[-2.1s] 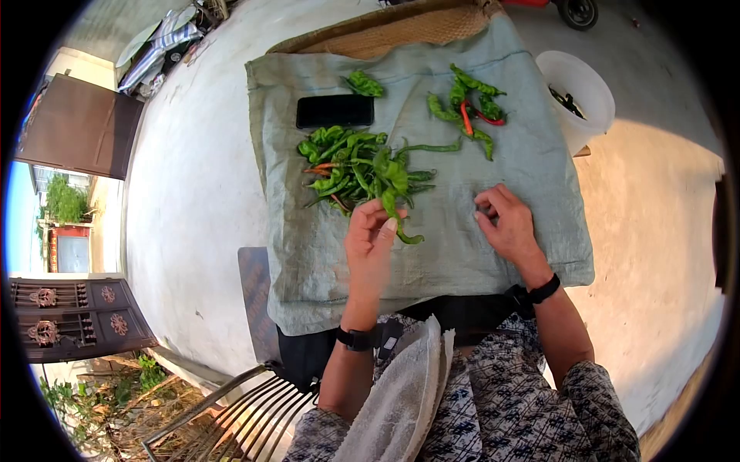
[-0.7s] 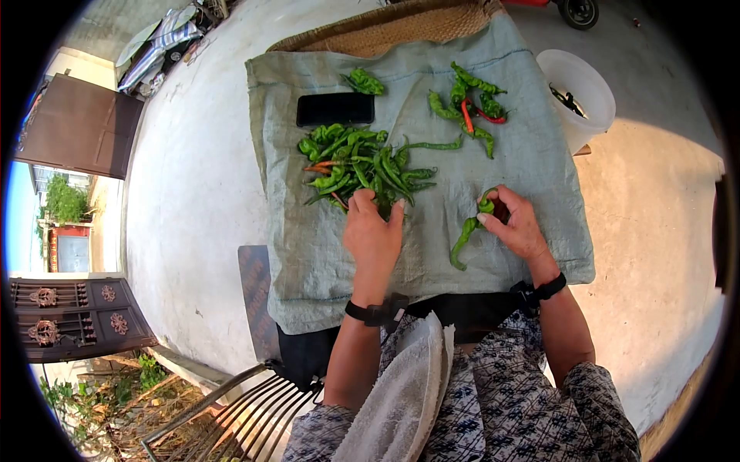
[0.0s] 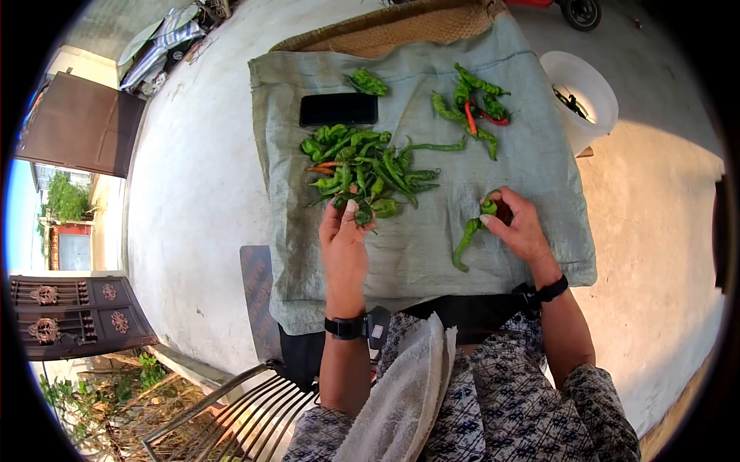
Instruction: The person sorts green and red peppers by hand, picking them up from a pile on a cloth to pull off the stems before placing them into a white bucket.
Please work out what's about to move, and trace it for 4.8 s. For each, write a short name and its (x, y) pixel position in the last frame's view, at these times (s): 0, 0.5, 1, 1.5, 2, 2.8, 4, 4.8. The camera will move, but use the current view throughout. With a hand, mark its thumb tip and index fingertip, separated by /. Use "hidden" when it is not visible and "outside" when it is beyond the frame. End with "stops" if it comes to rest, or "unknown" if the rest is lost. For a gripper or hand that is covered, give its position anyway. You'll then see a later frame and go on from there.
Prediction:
long curly light-green pepper: (472, 229) (479, 224) (492, 207) (488, 210) (488, 216) (498, 212) (528, 202) hidden
wrinkled dark-green pepper: (353, 204) (425, 202) (464, 202) (470, 206) (474, 206) (482, 213) (510, 204) hidden
left hand: (352, 206)/(351, 192) (426, 208)/(419, 189) (470, 214)/(460, 199) (471, 216)/(465, 204) (469, 215)/(464, 208) (478, 232)/(472, 221) (465, 221)/(469, 215) (467, 222)/(470, 217)
right hand: (483, 218)/(490, 207) (489, 209)/(488, 195) (494, 208)/(496, 186) (485, 219)/(484, 194) (483, 227)/(483, 206) (487, 217)/(491, 201) (515, 200)/(517, 185) (594, 85)/(601, 73)

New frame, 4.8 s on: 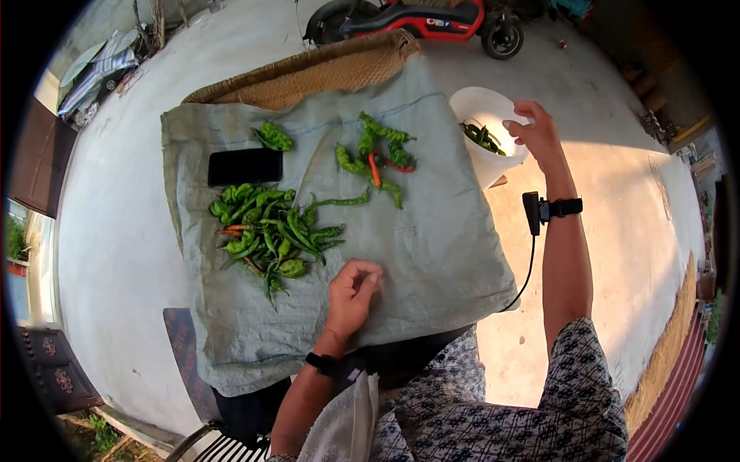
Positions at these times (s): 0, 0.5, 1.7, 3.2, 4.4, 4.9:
bunch of thin green peppers: hidden hidden hidden (236, 234) (373, 254) (372, 272)
long slender green peppers: hidden hidden hidden (200, 189) (329, 212) (336, 231)
curved slim green pepper: hidden hidden hidden (180, 226) (320, 241) (327, 255)
left hand: (376, 275)/(378, 270) (375, 275)/(377, 271) (281, 246)/(298, 224) (203, 226)/(196, 216) (341, 233)/(336, 228) (342, 252)/(340, 247)
right hand: (507, 121)/(515, 106) (398, 248)/(396, 229) unknown

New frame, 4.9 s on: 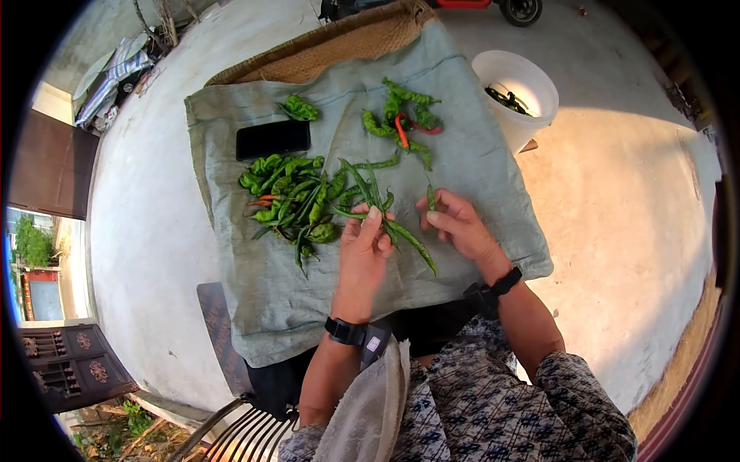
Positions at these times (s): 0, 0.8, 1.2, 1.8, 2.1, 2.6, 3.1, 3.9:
bunch of thin green peppers: (402, 231) (434, 216) (432, 218) (429, 224) (439, 202) (565, 51) hidden hidden
long slender green peppers: (364, 191) (395, 208) (395, 207) (406, 206) (392, 205) (391, 205) (391, 204) (429, 204)
curved slim green pepper: (356, 215) (381, 223) (384, 221) (394, 227) (381, 226) stops
left hand: (372, 211)/(370, 207) (391, 222)/(397, 214) (395, 228)/(398, 214) (415, 232)/(407, 221) (403, 229)/(395, 218) (405, 232)/(399, 220) (402, 230)/(397, 218) (394, 227)/(395, 214)
right hand: (428, 214)/(421, 208) (426, 220)/(423, 210) (423, 218)/(423, 210) (418, 228)/(420, 218) (430, 211)/(429, 205) (550, 54)/(557, 47) (484, 144)/(482, 132) (439, 196)/(432, 198)

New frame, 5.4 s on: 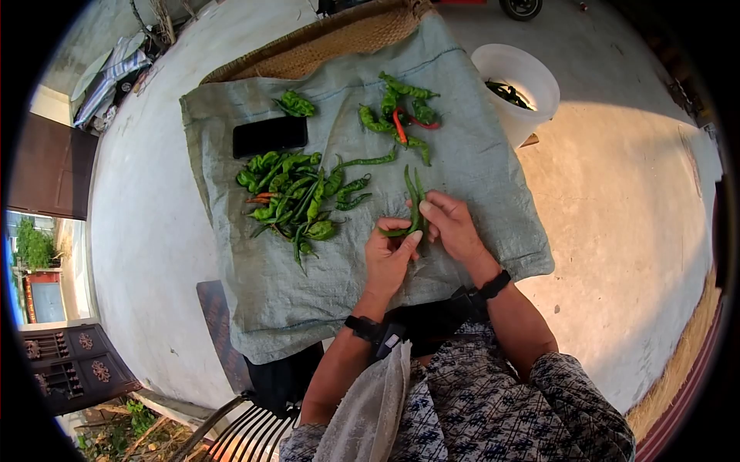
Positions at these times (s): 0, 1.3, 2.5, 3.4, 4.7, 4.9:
long slender green peppers: (415, 202) (432, 206) hidden hidden hidden hidden
curved slim green pepper: (398, 232) (385, 225) (389, 224) (420, 205) stops
left hand: (417, 233)/(408, 226) (400, 226)/(397, 220) (397, 227)/(401, 218) (398, 226)/(399, 217) (298, 260)/(293, 258) (295, 264)/(292, 264)
right hand: (422, 204)/(413, 208) (431, 206)/(421, 204) (440, 214)/(427, 195) (426, 222)/(418, 210) (417, 219)/(414, 214) (417, 220)/(415, 215)

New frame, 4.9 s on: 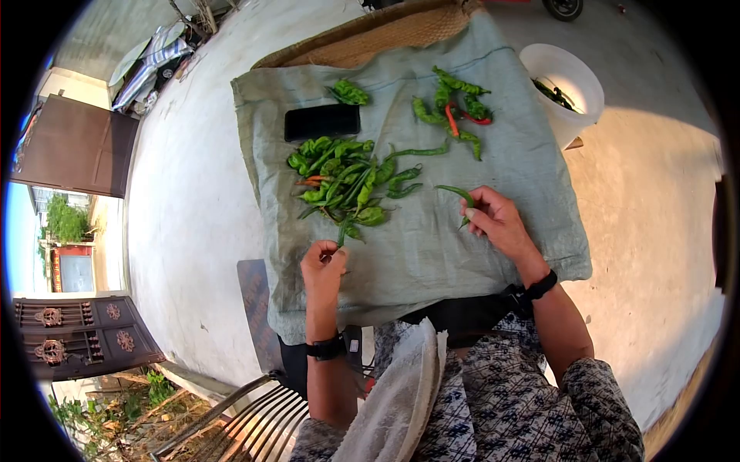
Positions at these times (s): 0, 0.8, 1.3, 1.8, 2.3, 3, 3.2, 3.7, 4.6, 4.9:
curved slim green pepper: (464, 196) (463, 191) (457, 199) (480, 183) (597, 54) hidden hidden hidden hidden hidden
thin dark-green pepper: (342, 233) (452, 195) (451, 201) (474, 185) (591, 57) hidden hidden hidden hidden hidden
left hand: (342, 247)/(338, 247) (459, 220)/(445, 214) (466, 222)/(453, 218) (448, 220)/(443, 211) (457, 229)/(455, 216) (455, 228)/(455, 218) (449, 225)/(448, 215) stops
right hand: (465, 212)/(464, 207) (467, 212)/(470, 208) (463, 218)/(466, 214) (472, 203)/(479, 206) (588, 70)/(593, 77) (485, 222)/(486, 207) (466, 240)/(465, 228) (461, 241)/(462, 224) (458, 231)/(465, 220) (459, 230)/(466, 221)

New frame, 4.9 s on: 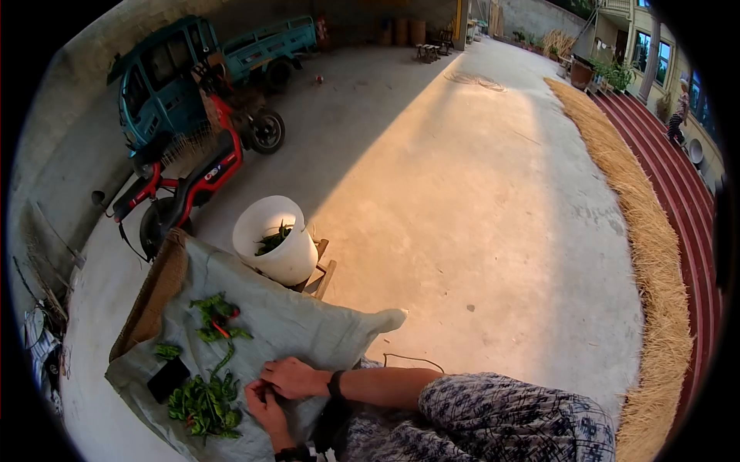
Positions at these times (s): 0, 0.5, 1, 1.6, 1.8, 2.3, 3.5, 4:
left hand: (267, 388)/(263, 383) (263, 386)/(263, 384) (261, 385)/(263, 383) (258, 385)/(263, 383) (258, 386)/(263, 384) (257, 386)/(262, 384) (252, 395)/(254, 390) (209, 445)/(197, 437)

